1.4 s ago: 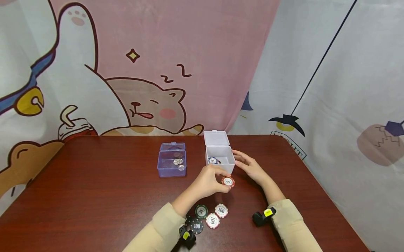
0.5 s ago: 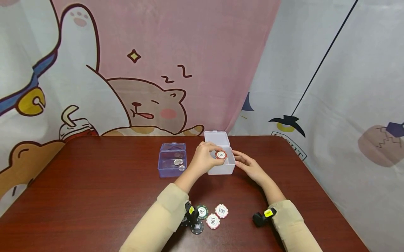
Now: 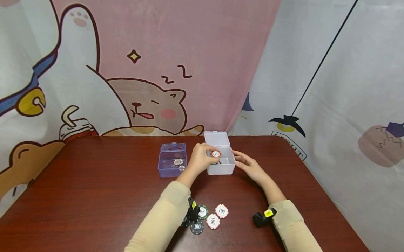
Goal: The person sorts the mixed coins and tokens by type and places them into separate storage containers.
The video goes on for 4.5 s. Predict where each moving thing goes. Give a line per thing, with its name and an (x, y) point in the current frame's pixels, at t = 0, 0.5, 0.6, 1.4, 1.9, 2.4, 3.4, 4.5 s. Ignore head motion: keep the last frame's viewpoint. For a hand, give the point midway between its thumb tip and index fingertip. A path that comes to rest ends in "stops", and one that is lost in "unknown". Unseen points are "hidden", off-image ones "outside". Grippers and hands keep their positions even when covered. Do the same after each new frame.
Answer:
red poker chip: (216, 154) (215, 155) (215, 155) (214, 162) stops
left hand: (223, 155) (222, 156) (222, 156) (224, 153) (221, 161) (216, 172) (194, 198) (177, 217)

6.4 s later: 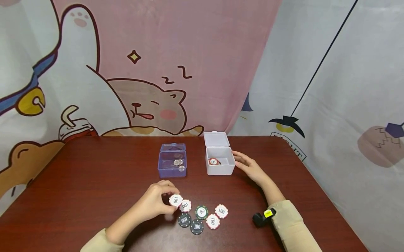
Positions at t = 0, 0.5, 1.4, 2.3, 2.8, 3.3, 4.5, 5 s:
white poker chip with red edge marks: (175, 200) (186, 188) (201, 169) (212, 154) (215, 152) (214, 155) (212, 160) (212, 160)
left hand: (182, 203) (192, 190) (207, 170) (218, 155) (221, 154) (221, 155) (220, 155) (212, 166)

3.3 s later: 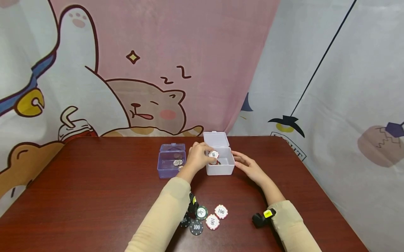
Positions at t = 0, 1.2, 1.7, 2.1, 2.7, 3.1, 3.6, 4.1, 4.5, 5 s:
left hand: (220, 155) (219, 155) (211, 167) (204, 178) (191, 195) (188, 203) (188, 205) (189, 209) (188, 210) (189, 205)

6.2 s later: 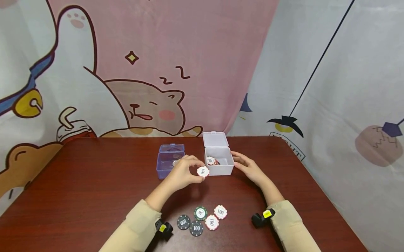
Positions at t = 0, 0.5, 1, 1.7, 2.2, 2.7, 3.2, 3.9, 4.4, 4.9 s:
white poker chip with red edge marks: (203, 172) (213, 162) (218, 153) (214, 154) (213, 160) stops
left hand: (209, 174) (218, 164) (223, 155) (219, 156) (220, 154) (224, 155) (221, 166) (214, 187) (203, 202) (195, 218)

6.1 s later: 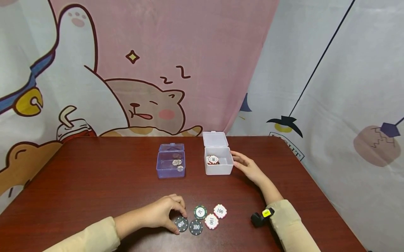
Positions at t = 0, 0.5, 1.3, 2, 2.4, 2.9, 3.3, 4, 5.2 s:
black poker chip: (181, 224) (180, 220) (191, 199) (198, 180) (202, 168) (209, 158) (213, 154) (214, 153) (214, 160)
left hand: (187, 228) (187, 223) (197, 200) (204, 181) (208, 170) (214, 159) (219, 154) (220, 154) (221, 160)

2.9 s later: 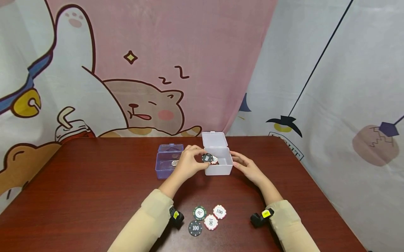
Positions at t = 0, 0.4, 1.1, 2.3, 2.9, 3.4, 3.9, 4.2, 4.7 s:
left hand: (213, 159) (218, 154) (219, 154) (220, 160) (213, 178) (211, 189) (207, 201) (205, 207) (204, 211)

